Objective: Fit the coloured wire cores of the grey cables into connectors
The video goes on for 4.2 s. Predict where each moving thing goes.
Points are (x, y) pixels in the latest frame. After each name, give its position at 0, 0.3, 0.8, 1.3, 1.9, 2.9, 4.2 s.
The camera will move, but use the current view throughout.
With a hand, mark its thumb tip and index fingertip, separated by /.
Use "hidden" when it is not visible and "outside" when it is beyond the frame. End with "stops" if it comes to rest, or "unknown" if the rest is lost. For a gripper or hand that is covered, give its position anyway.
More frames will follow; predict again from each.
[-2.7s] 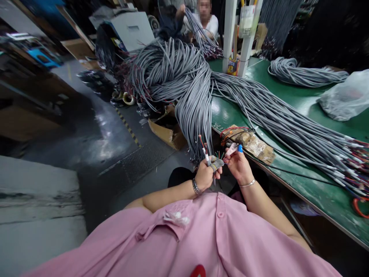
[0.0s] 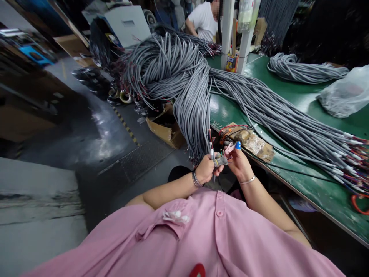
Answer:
grey cable with white sleeve and coloured cores: (213, 160) (214, 160) (214, 166) (211, 166) (213, 168) (209, 167) (206, 167)
left hand: (226, 158)/(223, 164) (226, 158)/(223, 165) (225, 167)/(220, 172) (224, 164)/(221, 171) (225, 170)/(223, 175) (222, 168)/(222, 174) (218, 162)/(217, 166)
right hand: (237, 144)/(229, 148) (237, 143)/(230, 147) (225, 161)/(224, 162) (227, 168)/(225, 161) (223, 165)/(224, 167) stops

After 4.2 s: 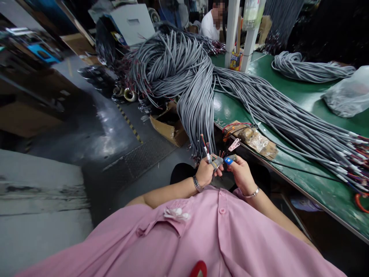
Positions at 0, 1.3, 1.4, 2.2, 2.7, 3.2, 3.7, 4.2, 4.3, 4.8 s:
grey cable with white sleeve and coloured cores: (210, 162) (215, 154) (215, 155) (216, 154) (217, 154) (214, 157) (214, 156) (212, 159) (213, 159) (214, 156)
left hand: (222, 158)/(221, 162) (228, 154)/(226, 157) (227, 154)/(226, 158) (227, 153)/(227, 156) (228, 155)/(228, 157) (226, 156)/(225, 161) (227, 153)/(225, 158) (225, 157)/(222, 161) (224, 156)/(223, 160) (225, 152)/(225, 155)
right hand: (227, 160)/(228, 162) (241, 140)/(235, 145) (240, 140)/(235, 144) (243, 143)/(235, 147) (241, 141)/(234, 144) (241, 143)/(234, 145) (239, 140)/(234, 144) (244, 143)/(234, 148) (244, 142)/(234, 147) (240, 142)/(235, 144)

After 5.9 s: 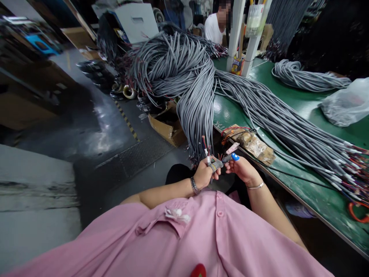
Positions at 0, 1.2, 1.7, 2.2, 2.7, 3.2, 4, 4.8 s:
grey cable with white sleeve and coloured cores: (210, 164) (210, 165) (212, 158) (214, 158) (211, 159) (214, 156) (209, 162) (195, 167)
left hand: (221, 162)/(219, 165) (223, 165)/(219, 169) (224, 156)/(223, 161) (226, 156)/(224, 161) (222, 155)/(218, 158) (225, 153)/(220, 155) (219, 158)/(217, 161) (205, 163)/(211, 167)
right hand: (233, 154)/(227, 160) (223, 162)/(224, 164) (237, 149)/(231, 153) (241, 145)/(233, 149) (239, 146)/(233, 150) (238, 145)/(233, 147) (242, 150)/(234, 152) (229, 167)/(226, 164)

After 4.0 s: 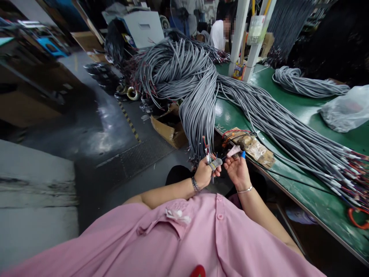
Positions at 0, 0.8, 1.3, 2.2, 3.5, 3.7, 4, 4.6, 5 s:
grey cable with white sleeve and coloured cores: (210, 163) (196, 168) (188, 170) (219, 177) (204, 178) (205, 179) (206, 179) (199, 177) (210, 174)
left hand: (220, 160)/(217, 163) (206, 164)/(212, 168) (193, 165)/(198, 165) (225, 182)/(225, 176) (199, 169)/(204, 166) (194, 167)/(199, 164) (196, 168)/(200, 164) (200, 165)/(207, 160) (209, 181)/(205, 159)
right hand: (243, 153)/(234, 155) (229, 169)/(226, 166) (205, 187)/(203, 187) (221, 188)/(221, 172) (222, 175)/(222, 172) (226, 174)/(225, 171) (227, 174)/(226, 170) (207, 185)/(206, 179) (215, 180)/(213, 177)

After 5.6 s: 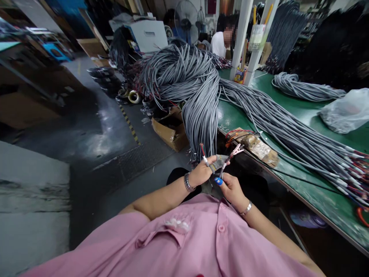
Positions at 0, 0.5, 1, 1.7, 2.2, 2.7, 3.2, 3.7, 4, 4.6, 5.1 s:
grey cable with white sleeve and coloured cores: (216, 170) (210, 170) (216, 176) (214, 173) (210, 166) (209, 164) (212, 169) (209, 169) (212, 169) (210, 166) (219, 158)
left hand: (223, 164)/(227, 162) (220, 165)/(222, 171) (227, 178)/(224, 175) (225, 176)/(223, 176) (222, 164)/(218, 169) (221, 162)/(217, 168) (224, 167)/(221, 173) (222, 166)/(218, 172) (223, 169)/(220, 175) (221, 166)/(218, 170) (230, 161)/(229, 165)
right hand: (218, 180)/(220, 187) (220, 180)/(219, 177) (228, 173)/(228, 174) (224, 169)/(225, 170) (224, 164)/(225, 166) (226, 165)/(224, 165) (225, 165)/(225, 167) (225, 167)/(226, 168) (225, 165)/(224, 165) (240, 159)/(232, 163) (247, 149)/(236, 153)

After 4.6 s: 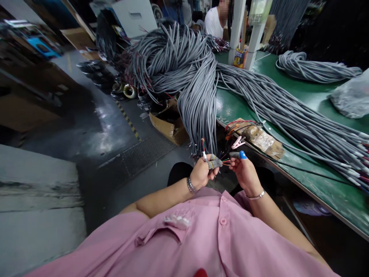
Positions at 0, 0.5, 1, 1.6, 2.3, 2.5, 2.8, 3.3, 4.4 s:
grey cable with white sleeve and coloured cores: (208, 162) (217, 153) (218, 152) (219, 152) (217, 154) (218, 154) (217, 156) (216, 153) (215, 160)
left hand: (221, 162)/(217, 166) (230, 156)/(229, 160) (229, 155)/(229, 158) (232, 157)/(227, 159) (230, 155)/(227, 158) (231, 155)/(228, 159) (231, 157)/(226, 161) (230, 153)/(225, 158) (229, 161)/(225, 166)
right hand: (241, 154)/(233, 157) (248, 142)/(237, 147) (248, 138)/(238, 142) (250, 139)/(238, 143) (245, 139)/(239, 142) (245, 139)/(239, 142) (248, 139)/(239, 144) (243, 140)/(238, 143) (230, 154)/(230, 156)

